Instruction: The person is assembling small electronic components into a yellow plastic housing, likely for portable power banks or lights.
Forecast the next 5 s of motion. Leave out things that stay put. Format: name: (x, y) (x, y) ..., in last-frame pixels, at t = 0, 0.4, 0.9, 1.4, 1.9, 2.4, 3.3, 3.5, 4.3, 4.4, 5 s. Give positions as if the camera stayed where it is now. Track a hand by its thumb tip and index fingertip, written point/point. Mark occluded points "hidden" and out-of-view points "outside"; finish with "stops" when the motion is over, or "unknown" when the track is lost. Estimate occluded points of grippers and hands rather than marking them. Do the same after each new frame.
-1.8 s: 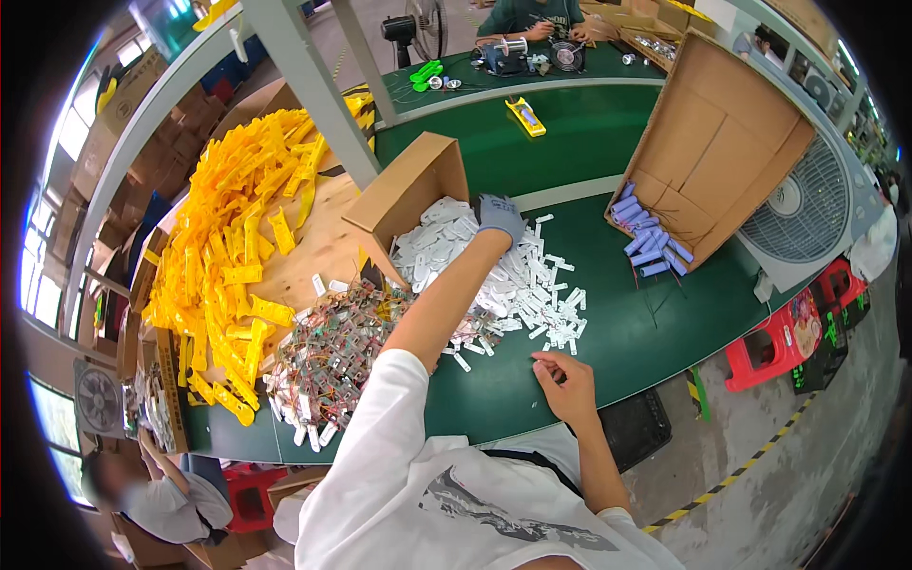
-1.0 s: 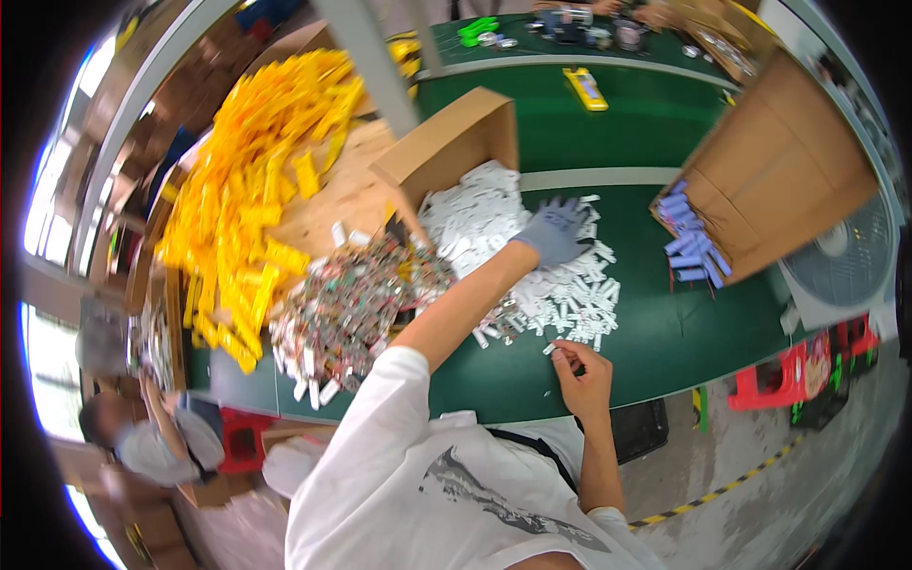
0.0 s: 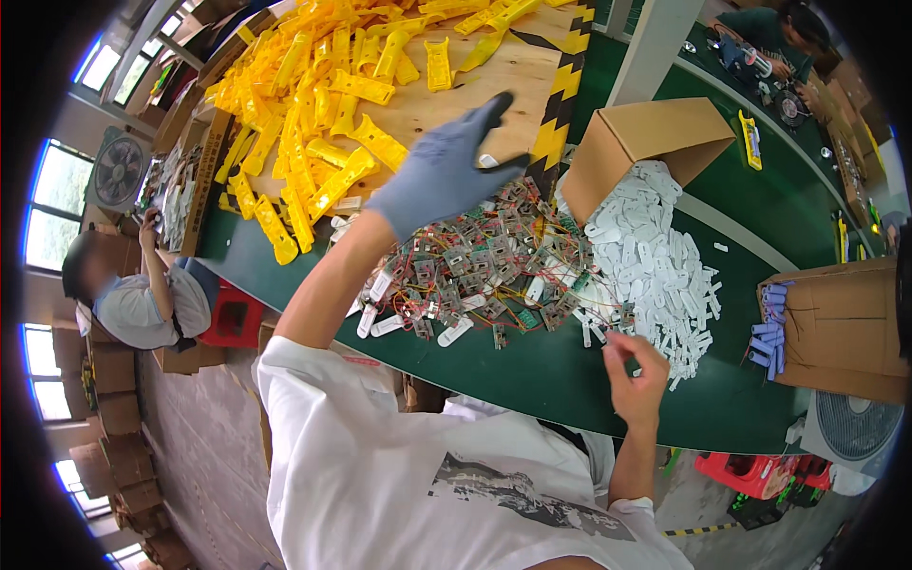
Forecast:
small cardboard box: (644, 150) (650, 154) (669, 159) (680, 198) (714, 182) (723, 182) (750, 203) (756, 209) (740, 247) (743, 281) (777, 261)
heap of white plastic pieces: (650, 268) (650, 268) (650, 268) (653, 286) (659, 276) (653, 276) (642, 269) (646, 273) (611, 274) (612, 289) (637, 276)
left hand: (521, 160)/(503, 113) (612, 171)/(604, 137) (593, 179)/(591, 150) (577, 216)/(578, 189) (621, 193)/(615, 173) (630, 211)/(619, 181) (655, 176)/(654, 164) (659, 186)/(657, 171) (644, 156)/(648, 147) (657, 182)/(660, 170) (667, 217)/(659, 203)
right hand: (613, 346)/(614, 333) (716, 155)/(710, 103) (742, 152)/(726, 114) (733, 209)/(748, 192) (754, 217)/(776, 208) (759, 219)/(783, 210) (778, 240)/(802, 237) (781, 245)/(805, 243) (772, 281)/(799, 285) (772, 314)/(796, 320) (802, 321)/(812, 322)

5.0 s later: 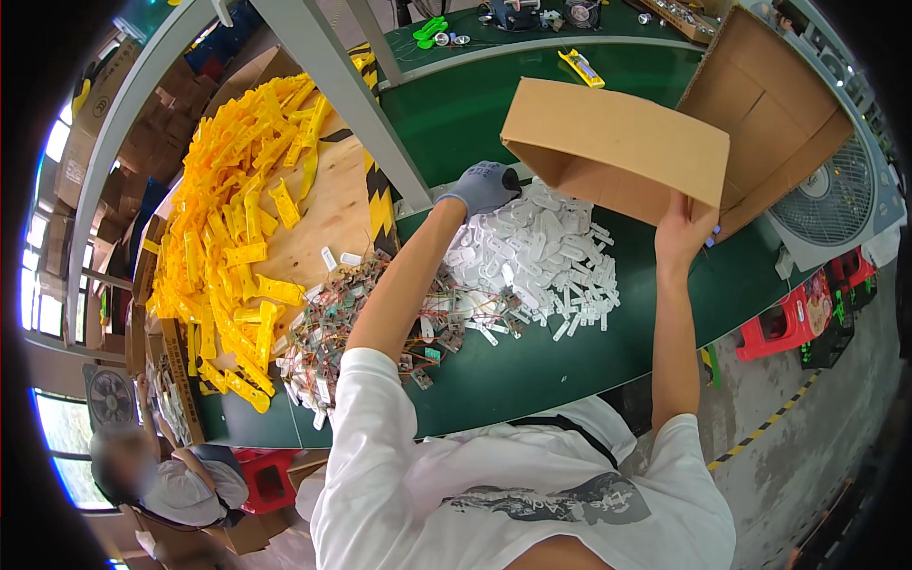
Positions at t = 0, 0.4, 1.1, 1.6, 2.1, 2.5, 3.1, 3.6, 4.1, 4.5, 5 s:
small cardboard box: (616, 150) (639, 129) (563, 164) (503, 118) (489, 133) (497, 135) (478, 115) (478, 122) (472, 143) stops
left hand: (518, 193)/(508, 187) (513, 164)/(513, 141) (477, 187)/(461, 160) (453, 142)/(438, 118) (447, 173)/(436, 164) (455, 180)/(442, 170) (457, 304)/(440, 278) (526, 412)/(527, 386) (528, 409)/(528, 386) (526, 411)/(525, 390) (517, 410)/(516, 387)
right hand: (679, 175)/(691, 166) (680, 155)/(688, 146) (627, 158)/(634, 136) (540, 131)/(546, 112) (540, 145)/(539, 122) (546, 153)/(545, 137) (535, 135)/(544, 135) (536, 124)/(536, 127) (532, 132)/(534, 129) (555, 128)/(558, 137) (563, 148)/(563, 140)

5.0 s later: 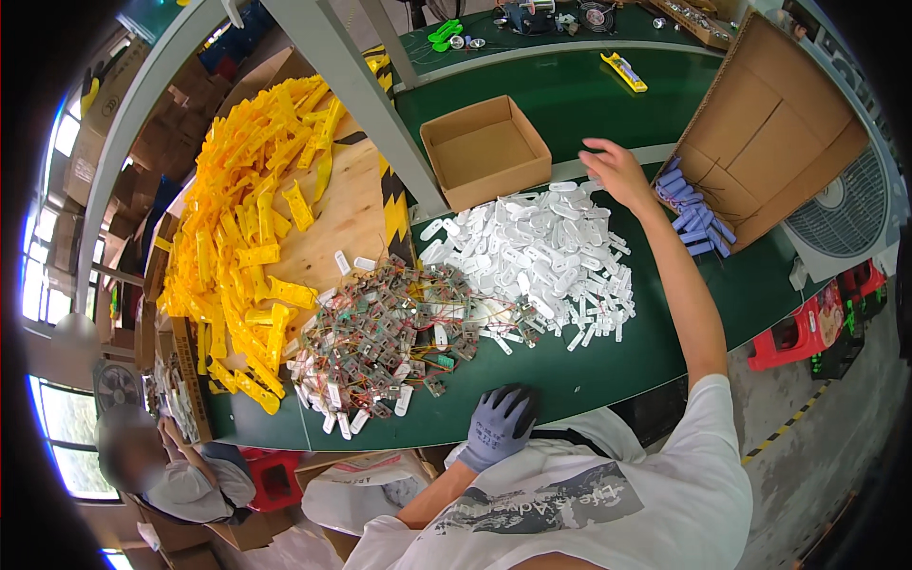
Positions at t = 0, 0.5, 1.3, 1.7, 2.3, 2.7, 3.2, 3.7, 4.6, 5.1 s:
small cardboard box: (486, 151) (483, 153) (496, 171) (496, 171) (512, 180) (519, 184) (519, 184) (517, 284) (362, 191) (362, 194)
left hand: (530, 419)/(530, 396) (530, 419)/(531, 397) (526, 420)/(532, 398) (517, 402)/(526, 376) (519, 214)/(508, 193) (557, 379)/(568, 342) (535, 293)/(532, 243) (458, 386)/(471, 368) (358, 236)/(348, 216) (390, 348)/(379, 325)
right hand: (582, 156)/(583, 147) (542, 160)/(536, 139) (592, 183)/(593, 184) (623, 215)/(623, 213) (622, 227)/(622, 225) (619, 227)/(619, 225) (622, 228)/(621, 225) (630, 228)/(630, 225) (626, 234)/(626, 230) (626, 230)/(623, 217)

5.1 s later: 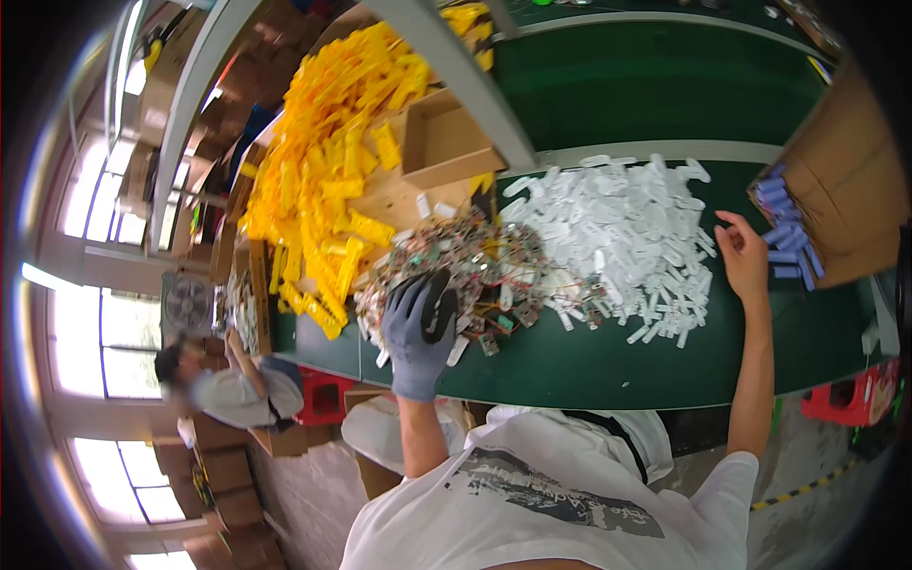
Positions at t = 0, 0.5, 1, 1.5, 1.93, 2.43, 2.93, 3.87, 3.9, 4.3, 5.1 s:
yellow plastic housing: (370, 228) (389, 229) (334, 204) (694, 387) (693, 411) (649, 393) (618, 358) (592, 301) (591, 299) (607, 300) (681, 396)
green circuit board with wires: hidden hidden hidden hidden hidden (539, 233) (533, 268) (618, 411) (614, 414) (617, 366) hidden
left hand: (455, 300)/(448, 276) (383, 208)/(363, 211) (347, 213)/(301, 199) (665, 427)/(696, 374) (664, 463)/(695, 419) (637, 440)/(661, 414) (619, 401)/(644, 370) (605, 327)/(629, 305) (601, 322)/(625, 303) (621, 325)/(645, 306) (665, 376)/(713, 359)
right hand: (720, 231)/(720, 216) (731, 230)/(729, 222) (724, 236)/(723, 227) (723, 224)/(722, 218) (548, 243)/(545, 225) (528, 240)/(536, 229) (524, 210)/(538, 211) (621, 424)/(629, 393) (630, 416)/(635, 387) (625, 342)/(646, 331) (665, 339)/(671, 323)

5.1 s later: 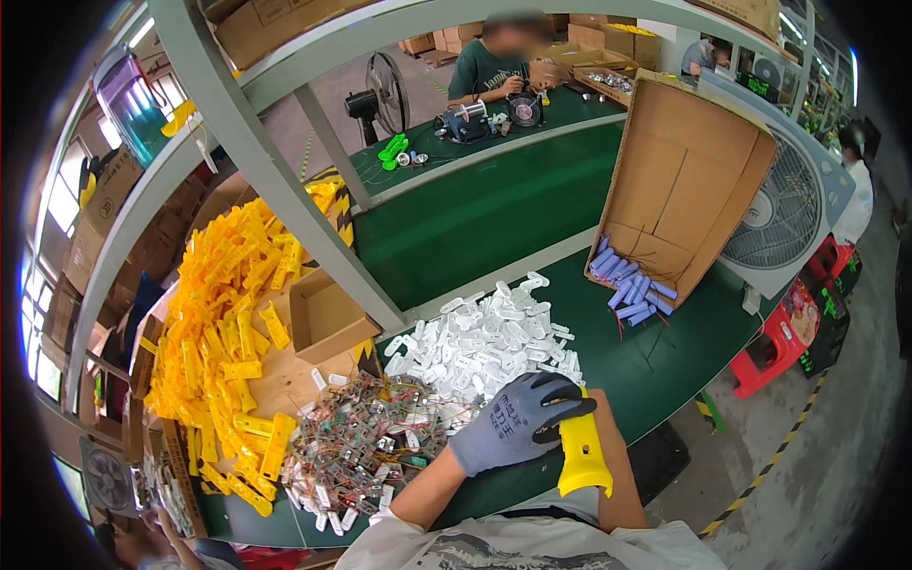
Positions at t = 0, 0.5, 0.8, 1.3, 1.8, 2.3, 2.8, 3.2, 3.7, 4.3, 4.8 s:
yellow plastic housing: (580, 445) (582, 395) (574, 366) (401, 312) (320, 321) (357, 315) (439, 324) (436, 323) (453, 324) (445, 330) (434, 328)
green circuit board with wires: hidden hidden hidden (545, 416) (478, 361) (475, 321) (462, 302) (451, 304) (453, 306) (447, 311) (438, 309)
left hand: (556, 439)/(586, 404) (554, 405)/(555, 373) (553, 398)/(552, 370) (421, 332)/(390, 313) (339, 330)/(310, 316) (380, 326)/(350, 310) (449, 346)/(421, 300) (414, 324)/(431, 291) (429, 324)/(446, 297) (434, 322)/(444, 309) (422, 322)/(431, 310)
right hand: (546, 415)/(544, 401) (552, 409)/(564, 373) (549, 400)/(567, 374) (540, 438)/(537, 399) (485, 371)/(479, 343) (489, 332)/(475, 304) (463, 291)/(475, 308) (456, 293)/(478, 304) (454, 295)/(473, 303) (451, 300)/(475, 311) (448, 303)/(461, 315)

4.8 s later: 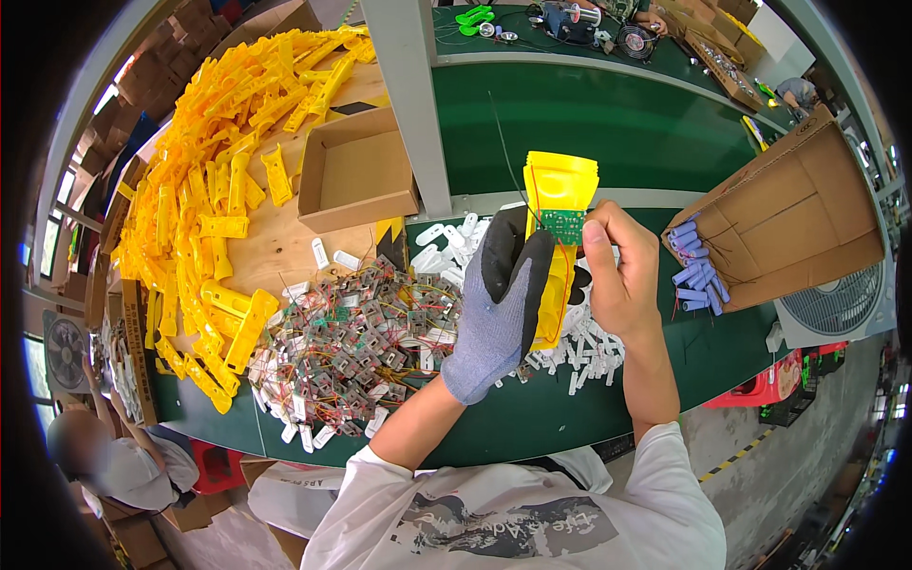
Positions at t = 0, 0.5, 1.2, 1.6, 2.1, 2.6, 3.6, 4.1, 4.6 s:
yellow plastic housing: (553, 249) (555, 246) (552, 256) (536, 254) (529, 248) (447, 230) (489, 244) (476, 241) (501, 247)
green circuit board with wires: (561, 227) (564, 224) (561, 237) (544, 233) (535, 224) (436, 199) (487, 208) (475, 208) (506, 222)
small white plastic piece: hidden hidden hidden hidden hidden hidden (601, 192) (550, 220) (550, 249)
left hand: (546, 238)/(552, 223) (542, 234)/(551, 221) (542, 254)/(551, 229) (528, 244)/(538, 219) (512, 231)/(525, 207) (439, 207)/(392, 149) (487, 206)/(479, 186) (474, 206)/(469, 181) (508, 219)/(499, 197)
right hand: (585, 226)/(584, 245) (582, 232)/(584, 250) (586, 250)/(583, 266) (568, 246)/(564, 260) (593, 228)/(572, 254) (623, 199)/(626, 194) (596, 208)/(603, 211) (556, 238)/(537, 218) (545, 249)/(537, 248)

